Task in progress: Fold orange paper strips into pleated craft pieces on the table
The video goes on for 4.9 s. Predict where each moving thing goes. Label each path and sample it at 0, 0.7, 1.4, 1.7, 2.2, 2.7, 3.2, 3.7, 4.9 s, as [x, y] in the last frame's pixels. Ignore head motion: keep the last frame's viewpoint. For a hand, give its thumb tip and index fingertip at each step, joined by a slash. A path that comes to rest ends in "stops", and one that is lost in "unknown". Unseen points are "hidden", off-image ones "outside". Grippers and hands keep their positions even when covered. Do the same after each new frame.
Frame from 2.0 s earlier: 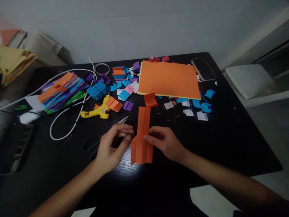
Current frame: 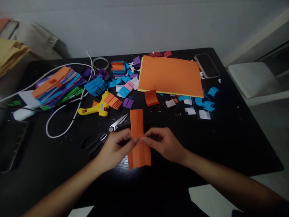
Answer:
folded orange paper strip: [138, 140] [139, 139] [133, 135] [139, 140] [144, 133] [140, 135] [137, 139] [137, 136] [139, 139]
left hand: [138, 137]/[137, 144] [138, 139]/[135, 147] [134, 133]/[131, 142] [140, 139]/[140, 145] [132, 136]/[131, 144] [137, 137]/[138, 134] [128, 134]/[127, 121] [129, 129]/[118, 115] [126, 135]/[129, 118]
right hand: [141, 140]/[142, 143] [143, 140]/[144, 142] [145, 138]/[148, 139] [140, 142]/[144, 143] [145, 132]/[148, 135] [142, 139]/[141, 131] [145, 134]/[142, 127] [144, 136]/[143, 127] [142, 141]/[140, 133]

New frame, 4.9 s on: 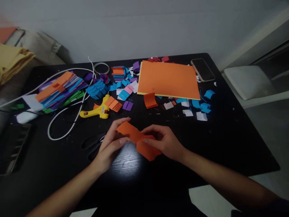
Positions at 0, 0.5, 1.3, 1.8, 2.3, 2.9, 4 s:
folded orange paper strip: [138, 140] [137, 145] [142, 143] [140, 144] [141, 145] [139, 150] [141, 136]
left hand: [126, 136]/[129, 119] [133, 142]/[137, 136] [136, 144]/[141, 139] [136, 141]/[137, 141] [135, 144]/[138, 146] [137, 146]/[137, 151] [141, 144]/[140, 145]
right hand: [141, 142]/[140, 135] [140, 144]/[137, 140] [141, 142]/[142, 130] [144, 137]/[142, 135] [141, 142]/[142, 136] [141, 142]/[143, 138] [141, 142]/[143, 129]

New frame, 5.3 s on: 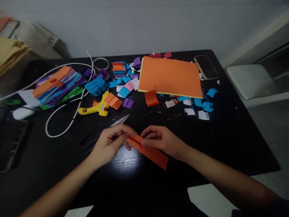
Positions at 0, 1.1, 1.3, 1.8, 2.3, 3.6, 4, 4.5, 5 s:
folded orange paper strip: [144, 148] [143, 142] [140, 141] [141, 144] [137, 150] [134, 147] stops
left hand: [130, 132]/[134, 137] [136, 137]/[138, 129] [140, 138]/[138, 139] [139, 140]/[136, 142] [134, 137]/[138, 141] [137, 136]/[139, 138] [138, 136]/[138, 133] [138, 138]/[138, 137] [138, 137]/[136, 135]
right hand: [139, 144]/[140, 138] [142, 137]/[142, 137] [141, 140]/[142, 134] [141, 140]/[143, 136] [147, 137]/[142, 138] [140, 141]/[140, 138] [140, 138]/[141, 137] [141, 135]/[140, 136] [141, 138]/[140, 135]

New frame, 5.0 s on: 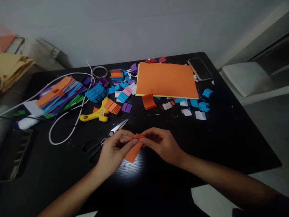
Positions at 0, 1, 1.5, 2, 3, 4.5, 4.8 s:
folded orange paper strip: [134, 149] [136, 151] [137, 152] [136, 151] [135, 105] [131, 104] [120, 102]
left hand: [137, 140]/[136, 139] [136, 140]/[138, 140] [136, 139]/[137, 141] [140, 136]/[139, 140] [121, 84]/[123, 93] [120, 82]/[124, 92] [120, 82]/[128, 86]
right hand: [140, 141]/[139, 138] [139, 143]/[138, 141] [139, 142]/[138, 142] [139, 139]/[139, 140] [132, 96]/[128, 101] [129, 96]/[119, 95] [129, 95]/[126, 93]

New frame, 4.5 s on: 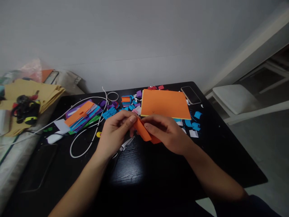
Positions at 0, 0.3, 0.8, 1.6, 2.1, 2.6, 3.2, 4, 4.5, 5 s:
folded orange paper strip: [143, 130] [136, 128] [137, 133] [147, 125] [146, 121] [146, 122] [146, 121] [142, 124] [145, 134] [150, 138]
left hand: [137, 116]/[138, 121] [137, 117]/[140, 116] [141, 120]/[143, 125] [139, 125]/[140, 115] [142, 122]/[140, 120] [140, 121]/[138, 121] [136, 118]/[135, 112] [139, 122]/[137, 113] [140, 123]/[140, 119] [143, 126]/[143, 123]
right hand: [143, 126]/[136, 124] [143, 125]/[140, 122] [144, 125]/[140, 127] [145, 129]/[145, 119] [144, 125]/[145, 116] [144, 126]/[140, 116] [147, 126]/[142, 113] [149, 123]/[143, 121] [148, 119]/[145, 118] [144, 123]/[143, 119]

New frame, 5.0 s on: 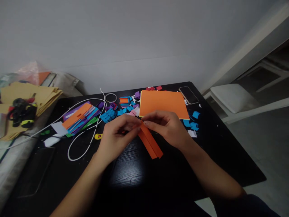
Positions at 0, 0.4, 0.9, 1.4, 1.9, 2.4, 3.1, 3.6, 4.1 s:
folded orange paper strip: [148, 139] [149, 141] [146, 144] [143, 149] [147, 142] [149, 147] [149, 144] [151, 143] [150, 146]
left hand: [140, 127]/[141, 124] [139, 128]/[141, 125] [140, 127]/[141, 125] [140, 128]/[137, 124] [139, 128]/[139, 125] [142, 129]/[142, 128] [141, 127]/[141, 127] [142, 129]/[141, 128] [141, 130]/[142, 131]
right hand: [142, 124]/[141, 120] [143, 123]/[140, 121] [143, 124]/[140, 122] [149, 132]/[135, 131] [147, 131]/[141, 129] [149, 129]/[141, 130] [149, 129]/[141, 127] [148, 130]/[140, 128] [147, 130]/[139, 129]

